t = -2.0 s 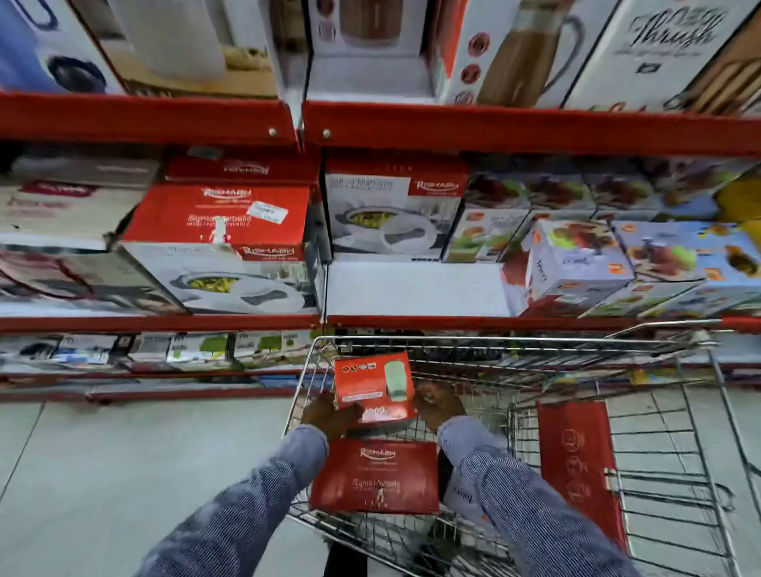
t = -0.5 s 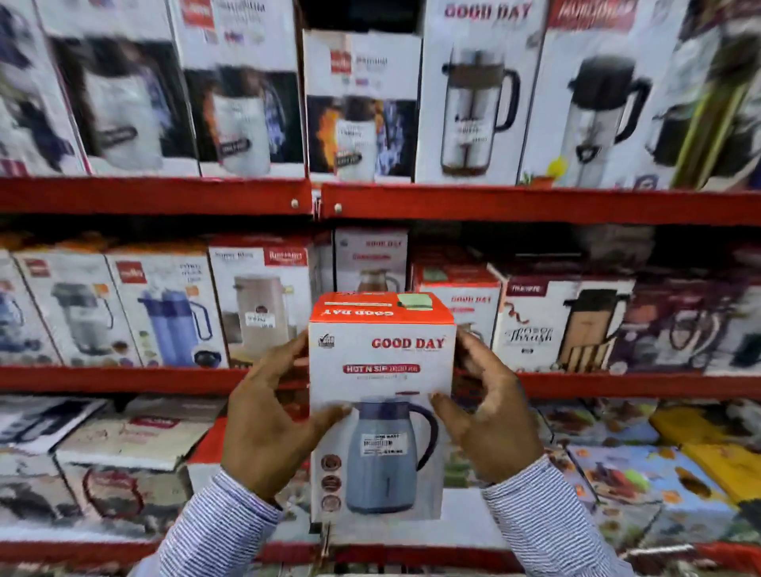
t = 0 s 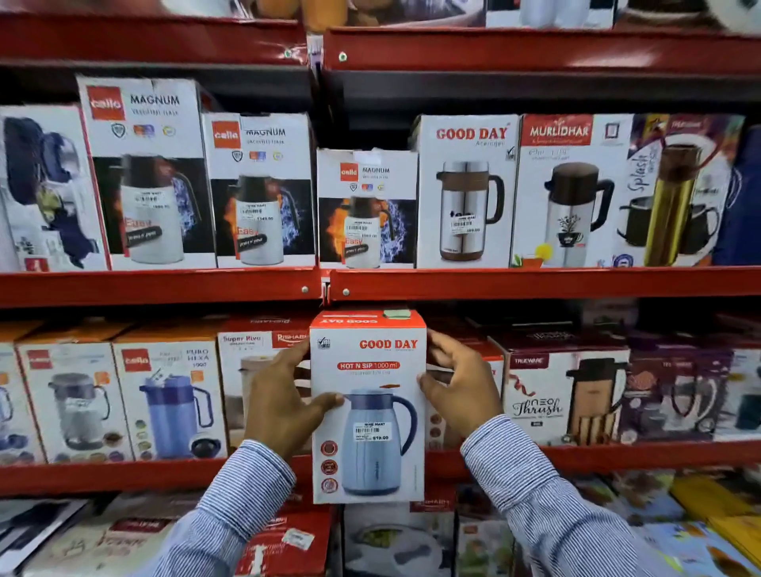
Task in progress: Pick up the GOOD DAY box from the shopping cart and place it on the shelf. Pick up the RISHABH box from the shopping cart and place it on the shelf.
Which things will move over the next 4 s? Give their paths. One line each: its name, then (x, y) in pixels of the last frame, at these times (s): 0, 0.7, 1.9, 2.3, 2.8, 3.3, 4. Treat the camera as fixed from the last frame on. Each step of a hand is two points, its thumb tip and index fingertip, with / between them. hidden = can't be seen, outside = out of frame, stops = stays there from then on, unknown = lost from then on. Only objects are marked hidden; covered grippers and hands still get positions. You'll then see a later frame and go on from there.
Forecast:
GOOD DAY box with blue jug picture: (369, 408) (377, 383) (372, 432) stops
left hand: (343, 399)/(318, 339) (352, 376)/(327, 330) outside outside outside outside (363, 567)/(345, 561)
right hand: (422, 380)/(421, 329) (412, 362)/(421, 321) outside/(442, 560) outside outside outside/(519, 574) (481, 543)/(484, 559)

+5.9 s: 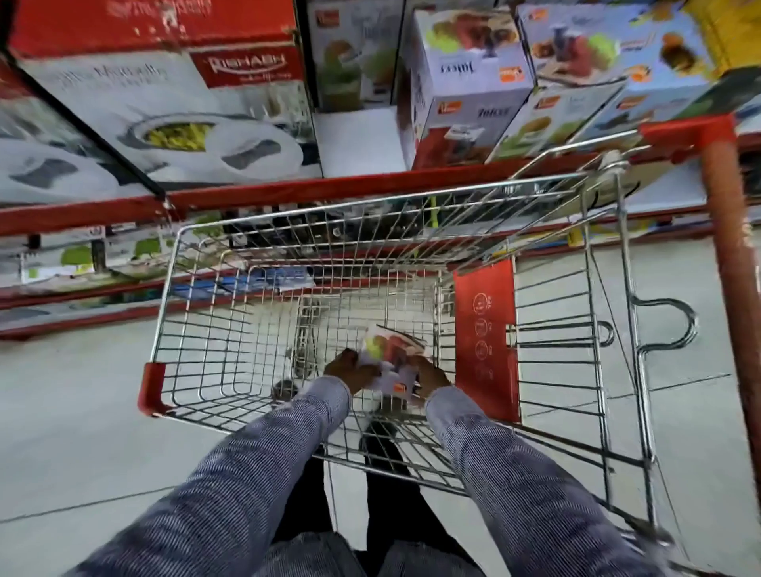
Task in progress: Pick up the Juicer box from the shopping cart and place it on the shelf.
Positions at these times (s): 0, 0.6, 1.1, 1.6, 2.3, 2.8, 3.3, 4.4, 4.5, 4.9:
small lavender Juicer box: (391, 360) (391, 281) (397, 84) outside outside outside outside outside outside outside
left hand: (387, 373)/(370, 370) (353, 296)/(338, 268) (336, 142)/(316, 123) (344, 93)/(316, 54) (340, 122)/(325, 90) (350, 102)/(343, 65) (372, 80)/(351, 48) (373, 91)/(366, 30) (374, 94)/(366, 33) (338, 96)/(335, 16)
right hand: (411, 360)/(410, 374) (426, 257)/(418, 274) (422, 136)/(434, 112) (427, 104)/(439, 37) (406, 115)/(423, 72) (409, 111)/(410, 62) (398, 107)/outside (405, 109)/(393, 7) (406, 107)/(392, 2) (388, 100)/outside

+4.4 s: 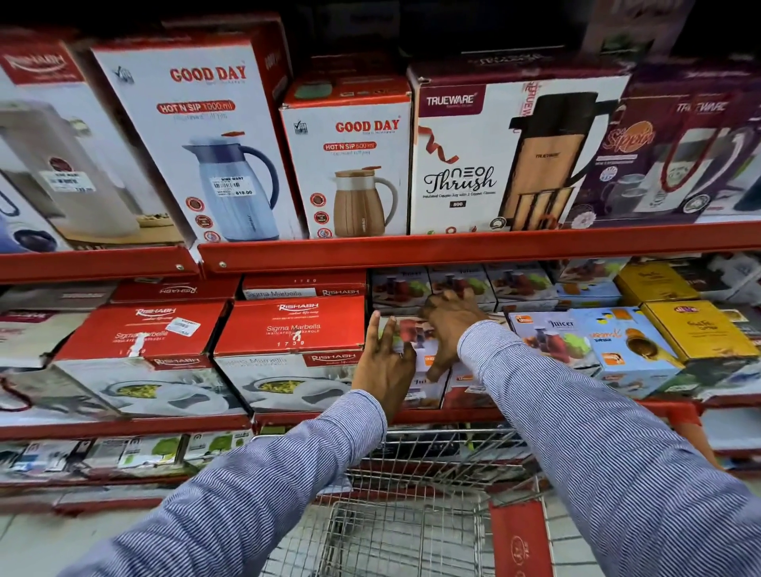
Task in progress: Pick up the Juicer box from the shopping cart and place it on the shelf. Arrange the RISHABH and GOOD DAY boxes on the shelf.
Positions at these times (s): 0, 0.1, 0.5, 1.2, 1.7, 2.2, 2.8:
GOOD DAY box with blue jug picture: (204, 140) (204, 140) (204, 140) (204, 140) (204, 140) (208, 145) (225, 147)
red and white RISHABH casserole box: (293, 352) (293, 352) (293, 352) (293, 356) (284, 357) (262, 361) (262, 361)
small lavender Juicer box: (417, 359) (417, 360) (392, 361) (307, 356) stops
left hand: (409, 370)/(406, 334) (409, 372)/(407, 335) (384, 385)/(386, 341) (231, 385)/(219, 378) (226, 378)/(213, 368) (164, 232)/(145, 214) (188, 232)/(181, 206)
right hand: (430, 383)/(425, 317) (430, 383)/(425, 314) (418, 378)/(411, 311) (352, 368)/(350, 350) (353, 357)/(351, 358) (257, 225)/(279, 204) (277, 224)/(293, 203)

